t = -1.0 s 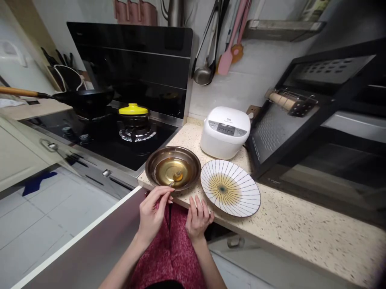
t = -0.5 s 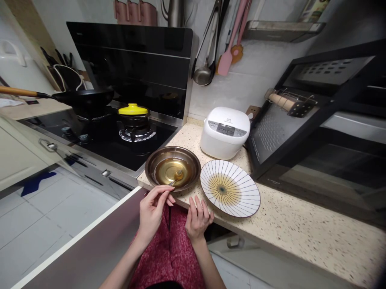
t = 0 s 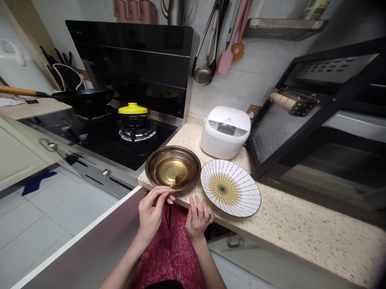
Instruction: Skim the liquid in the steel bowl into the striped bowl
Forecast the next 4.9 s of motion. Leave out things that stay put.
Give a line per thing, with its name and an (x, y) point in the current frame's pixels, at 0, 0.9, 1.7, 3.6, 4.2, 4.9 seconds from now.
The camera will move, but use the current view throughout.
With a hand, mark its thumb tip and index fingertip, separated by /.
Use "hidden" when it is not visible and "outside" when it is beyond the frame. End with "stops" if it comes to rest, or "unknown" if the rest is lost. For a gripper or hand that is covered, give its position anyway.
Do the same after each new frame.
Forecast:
small metal spoon: (174, 184) (178, 181) (201, 186) (207, 193) (182, 182) (181, 185)
left hand: (168, 191)/(173, 193) (166, 195)/(172, 198) (189, 205)/(197, 210) (194, 227)/(208, 219) (168, 202)/(178, 200) (170, 191)/(173, 188)

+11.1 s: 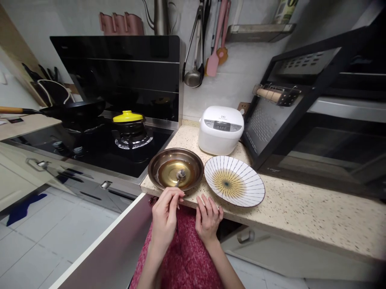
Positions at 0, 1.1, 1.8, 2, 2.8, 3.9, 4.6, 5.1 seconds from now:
small metal spoon: (179, 181) (185, 178) (197, 171) (203, 172) (189, 177) (184, 182) (187, 183) (186, 184)
left hand: (178, 194)/(185, 197) (176, 194)/(184, 197) (190, 191)/(200, 194) (197, 195)/(206, 200) (179, 197)/(188, 198) (177, 194)/(184, 193) (174, 192)/(180, 189) (174, 193)/(182, 194)
right hand: (199, 208)/(197, 197) (198, 208)/(197, 196) (198, 208)/(197, 197) (198, 209)/(197, 197) (198, 209)/(196, 197) (214, 221)/(207, 207) unknown

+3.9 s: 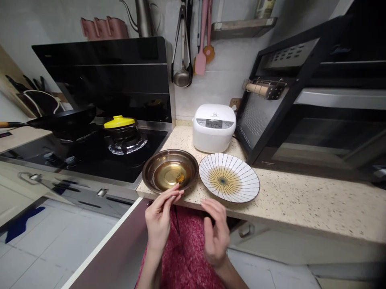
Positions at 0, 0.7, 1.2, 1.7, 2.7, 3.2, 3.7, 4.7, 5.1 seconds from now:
small metal spoon: (179, 183) (182, 184) (181, 185) (178, 185) (180, 181) (189, 176) (201, 179) (181, 178) (179, 183)
left hand: (173, 196)/(180, 194) (169, 194)/(176, 191) (169, 195)/(178, 195) (174, 194)/(178, 194) (171, 199)/(178, 200) (179, 200)/(186, 200) (199, 204)/(205, 205) (169, 198)/(177, 200) (170, 194)/(176, 194)

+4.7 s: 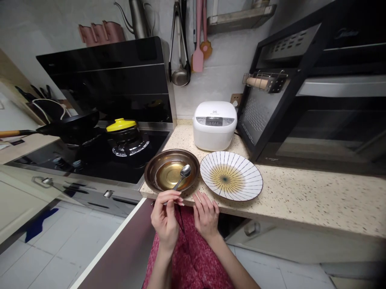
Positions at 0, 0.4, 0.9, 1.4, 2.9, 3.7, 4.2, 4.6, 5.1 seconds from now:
small metal spoon: (182, 178) (179, 183) (180, 185) (177, 183) (181, 177) (200, 173) (209, 178) (185, 176) (179, 182)
left hand: (170, 198)/(178, 199) (170, 194)/(177, 194) (171, 195)/(177, 192) (173, 196)/(178, 195) (169, 195)/(177, 199) (199, 202)/(206, 205) (208, 213)/(216, 214) (178, 202)/(187, 204) (169, 198)/(177, 200)

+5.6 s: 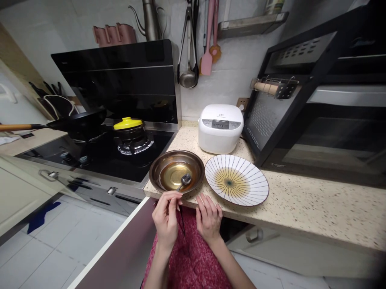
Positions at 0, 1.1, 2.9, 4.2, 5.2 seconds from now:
small metal spoon: (182, 185) (185, 182) (211, 179) (183, 187) (188, 179)
left hand: (174, 197)/(181, 199) (177, 197)/(184, 200) (208, 211)/(218, 211) (179, 195)/(186, 194) (183, 201)/(192, 200)

